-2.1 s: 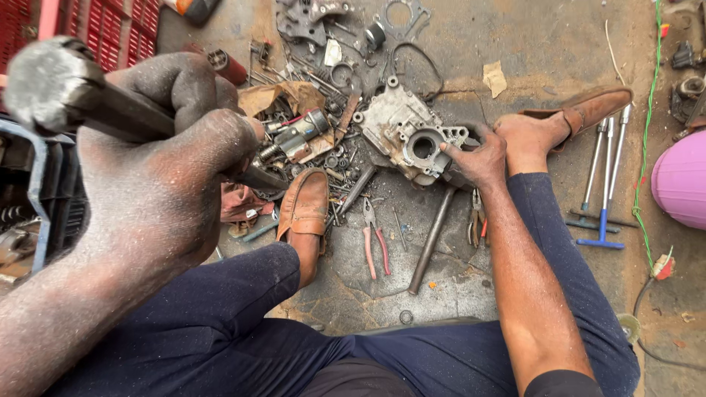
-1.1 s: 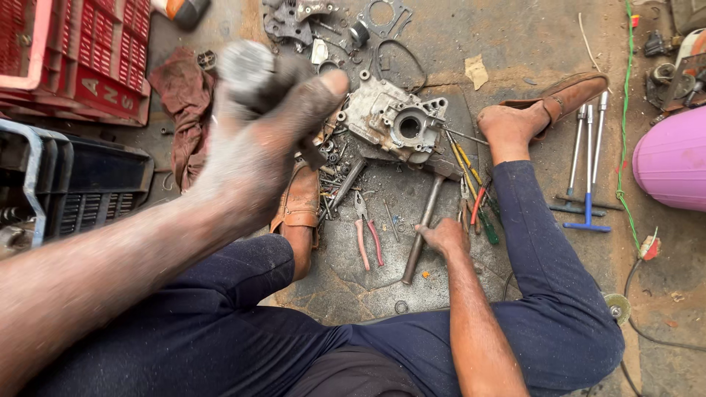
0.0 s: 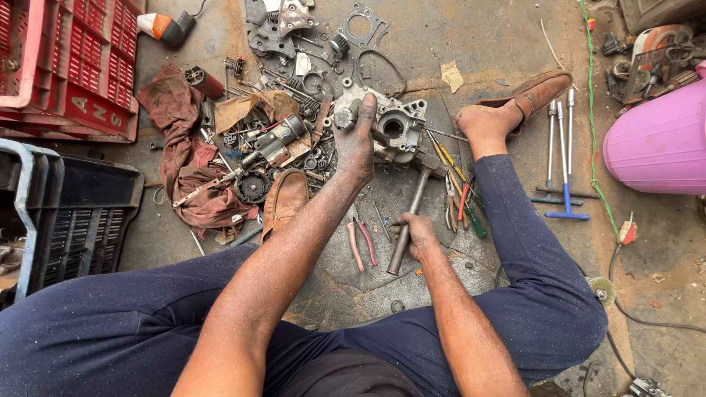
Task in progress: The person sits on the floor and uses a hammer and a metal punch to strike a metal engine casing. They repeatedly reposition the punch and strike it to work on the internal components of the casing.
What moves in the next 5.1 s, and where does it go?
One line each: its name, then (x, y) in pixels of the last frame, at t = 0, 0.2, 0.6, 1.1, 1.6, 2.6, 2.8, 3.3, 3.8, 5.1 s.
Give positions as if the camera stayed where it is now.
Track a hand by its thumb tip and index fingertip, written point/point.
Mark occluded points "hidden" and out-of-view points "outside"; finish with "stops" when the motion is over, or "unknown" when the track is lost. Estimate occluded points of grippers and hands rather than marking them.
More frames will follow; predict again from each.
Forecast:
steel punch: (346, 119) (345, 120) (346, 121) (362, 129) (407, 135) (426, 126) (437, 126) (431, 118) (428, 146) (316, 79)
metal-handled sledge hammer: (416, 203) (418, 200) (421, 197) (432, 199) (496, 182) (485, 168) (520, 167) (485, 169) (467, 194) (398, 231)
silver engine casing: (388, 127) (388, 127) (388, 127) (388, 127) (388, 127) (388, 127) (388, 127) (388, 127) (388, 127) (371, 99)
left hand: (368, 100)/(363, 99) (366, 101)/(371, 112) (365, 102)/(370, 115) (384, 111)/(388, 134) (426, 126)/(416, 136) (443, 127)/(433, 117) (440, 124)/(428, 120) (437, 121)/(429, 111) (430, 146)/(426, 143) (337, 85)/(321, 93)
right hand: (400, 220)/(401, 217) (405, 212)/(406, 212) (408, 204)/(410, 209) (418, 208)/(419, 213) (487, 213)/(477, 211) (482, 195)/(492, 189) (520, 205)/(509, 218) (485, 201)/(487, 210) (460, 213)/(459, 226) (383, 241)/(387, 251)

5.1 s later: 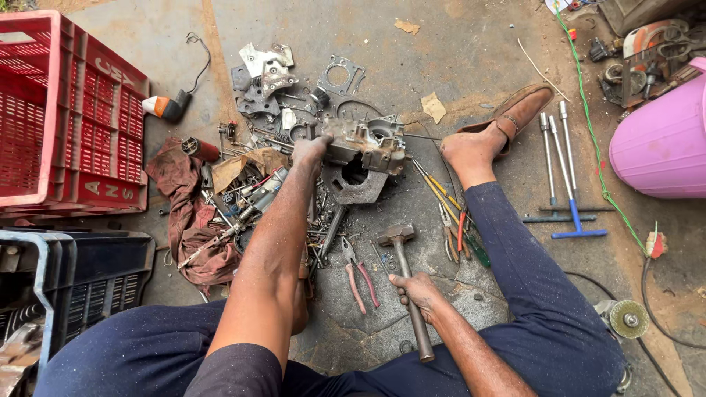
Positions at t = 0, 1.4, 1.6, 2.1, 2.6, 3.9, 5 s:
steel punch: (310, 135) (316, 230) (316, 230) (328, 246) (307, 208) (343, 176) (405, 178)
metal-handled sledge hammer: (404, 267) (406, 268) (406, 267) (406, 264) (407, 264) (406, 267) (522, 247)
silver engine casing: (362, 143) (353, 155) (354, 154) (354, 167) (353, 175) stops
left hand: (329, 136)/(317, 145) (326, 187)/(325, 192) (326, 184)/(321, 187) (337, 199)/(329, 196) (320, 197)/(310, 204) (365, 155)/(367, 169) (411, 172)/(404, 172)
right hand: (391, 279)/(397, 288) (392, 280)/(399, 288) (391, 280)/(398, 288) (391, 276)/(398, 284) (392, 276)/(398, 286) (391, 278)/(396, 286) (508, 279)/(507, 261)

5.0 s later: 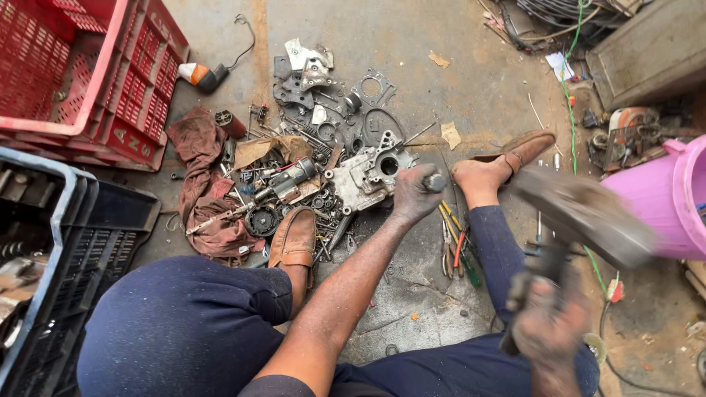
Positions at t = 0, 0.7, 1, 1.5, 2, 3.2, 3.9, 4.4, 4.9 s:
steel punch: (434, 183) (450, 166) (429, 155) (443, 175) (380, 142) (434, 164) (390, 137) (428, 159) (419, 151)
metal-handled sledge hammer: (555, 256) (654, 284) (505, 215) (558, 237) (534, 250) (645, 176) (527, 243) (548, 238) (495, 221)
left hand: (440, 179)/(435, 177) (455, 164)/(448, 164) (438, 168)/(435, 164) (458, 170)/(453, 179) (403, 142)/(398, 151) (441, 166)/(437, 167) (411, 145)/(407, 153) (437, 157)/(437, 160) (433, 150)/(431, 152)
right hand: (542, 280)/(534, 268) (585, 270)/(587, 260) (500, 233)/(509, 236) (551, 252)/(539, 248) (530, 263)/(516, 265) (642, 210)/(607, 215) (526, 253)/(510, 271) (551, 251)/(528, 265) (496, 226)/(502, 246)

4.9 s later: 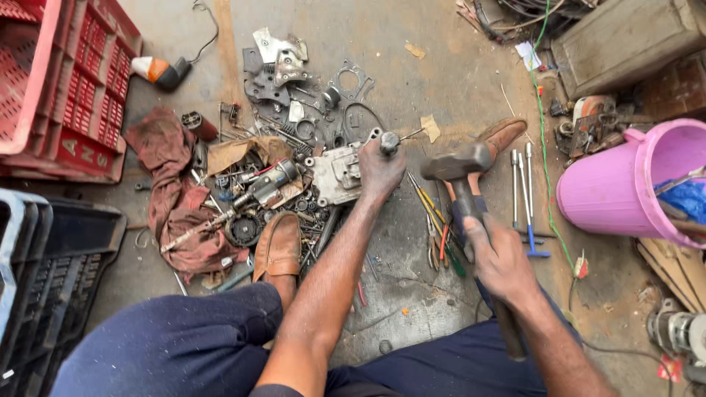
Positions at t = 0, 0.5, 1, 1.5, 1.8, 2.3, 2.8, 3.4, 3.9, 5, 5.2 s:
steel punch: (388, 143) (378, 131) (402, 151) (348, 129) (344, 130) (342, 146) (330, 164) (345, 174) (365, 173) (402, 149) (400, 154)
metal-handled sledge hammer: (469, 210) (581, 185) (651, 204) (466, 223) (437, 250) (407, 269) (396, 267) (395, 266) (405, 258) (670, 228) (445, 195)
silver engine casing: (344, 173) (344, 173) (344, 173) (344, 173) (373, 167) (361, 164) (341, 160) stops
left hand: (403, 142)/(400, 143) (389, 143)/(386, 151) (405, 162)/(400, 160) (375, 142)/(368, 148) (373, 136)/(365, 145) (373, 151)/(357, 162) (370, 160)/(349, 171) (379, 169)/(359, 181) (383, 170)/(375, 180) (402, 155)/(403, 155) (403, 160)/(407, 153)
right hand: (470, 215)/(476, 233) (586, 209)/(549, 221) (656, 229)/(594, 226) (474, 230)/(459, 250) (424, 258)/(424, 260) (394, 273)/(398, 277) (384, 272)/(387, 280) (383, 271)/(385, 280) (391, 264)/(393, 270) (651, 252)/(601, 240) (443, 202)/(452, 213)

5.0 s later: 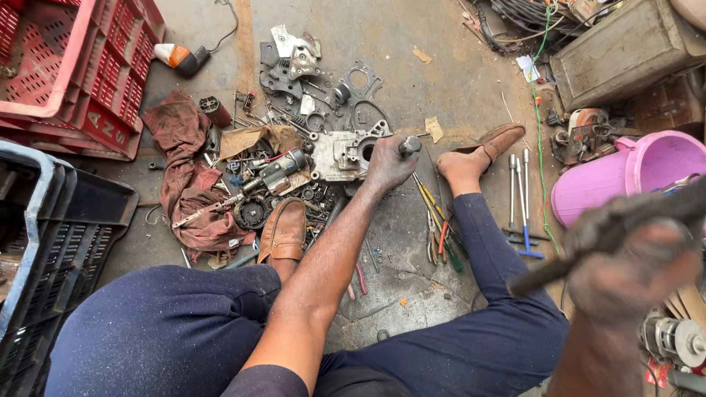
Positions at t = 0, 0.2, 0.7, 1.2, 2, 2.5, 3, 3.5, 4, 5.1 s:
steel punch: (409, 146) (408, 151) (351, 129) (331, 130) (329, 124) (326, 163) (338, 154) (353, 145) (373, 139) (396, 144)
metal-handled sledge hammer: (662, 210) (450, 188) (495, 217) (458, 219) (411, 256) (382, 264) stops
silver engine casing: (347, 153) (347, 153) (347, 153) (351, 156) (345, 157) (328, 146) (337, 163) (349, 170) (341, 172) (341, 172)
left hand: (410, 152)/(410, 151) (410, 156)/(414, 150) (364, 138)/(357, 146) (353, 141)/(343, 149) (347, 129)/(341, 131) (334, 167)/(325, 165) (364, 185)/(357, 183) (370, 142)/(359, 161) (396, 127)/(390, 148) (421, 141)/(407, 157)
right hand: (644, 232)/(598, 223) (448, 193)/(456, 206) (497, 229)/(478, 246) (462, 230)/(446, 250) (400, 262)/(401, 266) (371, 267)/(374, 272) (369, 267)/(368, 273) (369, 267)/(369, 273) (371, 267)/(372, 274) (374, 264)/(371, 268)

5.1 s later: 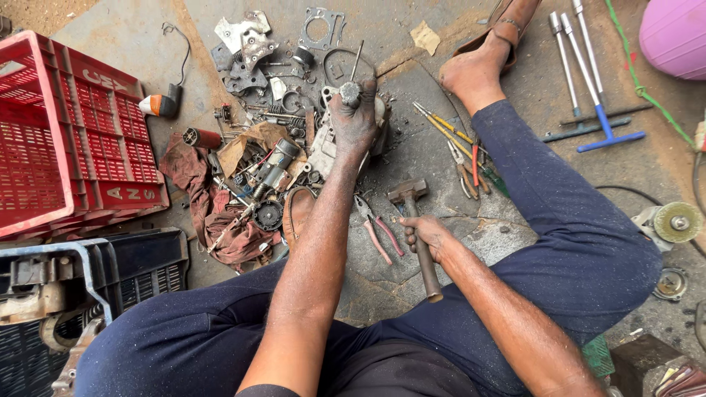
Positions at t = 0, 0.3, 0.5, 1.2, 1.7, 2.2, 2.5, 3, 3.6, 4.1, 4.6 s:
steel punch: (351, 96) (363, 88) (371, 99) (373, 93) (347, 90) (339, 92) (363, 100) (354, 95) (340, 98) (373, 109) (311, 94)
metal-handled sledge hammer: (415, 218) (451, 182) (566, 102) outside (478, 121) (482, 124) (482, 111) (424, 149) (483, 91) (497, 94) (506, 98)
left hand: (373, 81)/(373, 103) (387, 83)/(374, 102) (382, 99)/(377, 97) (381, 95)/(379, 98) (363, 92)/(361, 105) (362, 89)/(358, 106) (376, 98)/(373, 101) (367, 93)/(366, 100) (361, 92)/(358, 116) (381, 116)/(375, 120) (332, 99)/(331, 109)
right hand: (401, 220)/(402, 224) (429, 202)/(438, 200) (613, 131)/(538, 139) (545, 75)/(514, 99) (483, 138)/(483, 167) (488, 142)/(481, 172) (490, 141)/(485, 166) (427, 163)/(446, 180) (486, 136)/(468, 155) (449, 160)/(475, 139) (511, 148)/(489, 169)

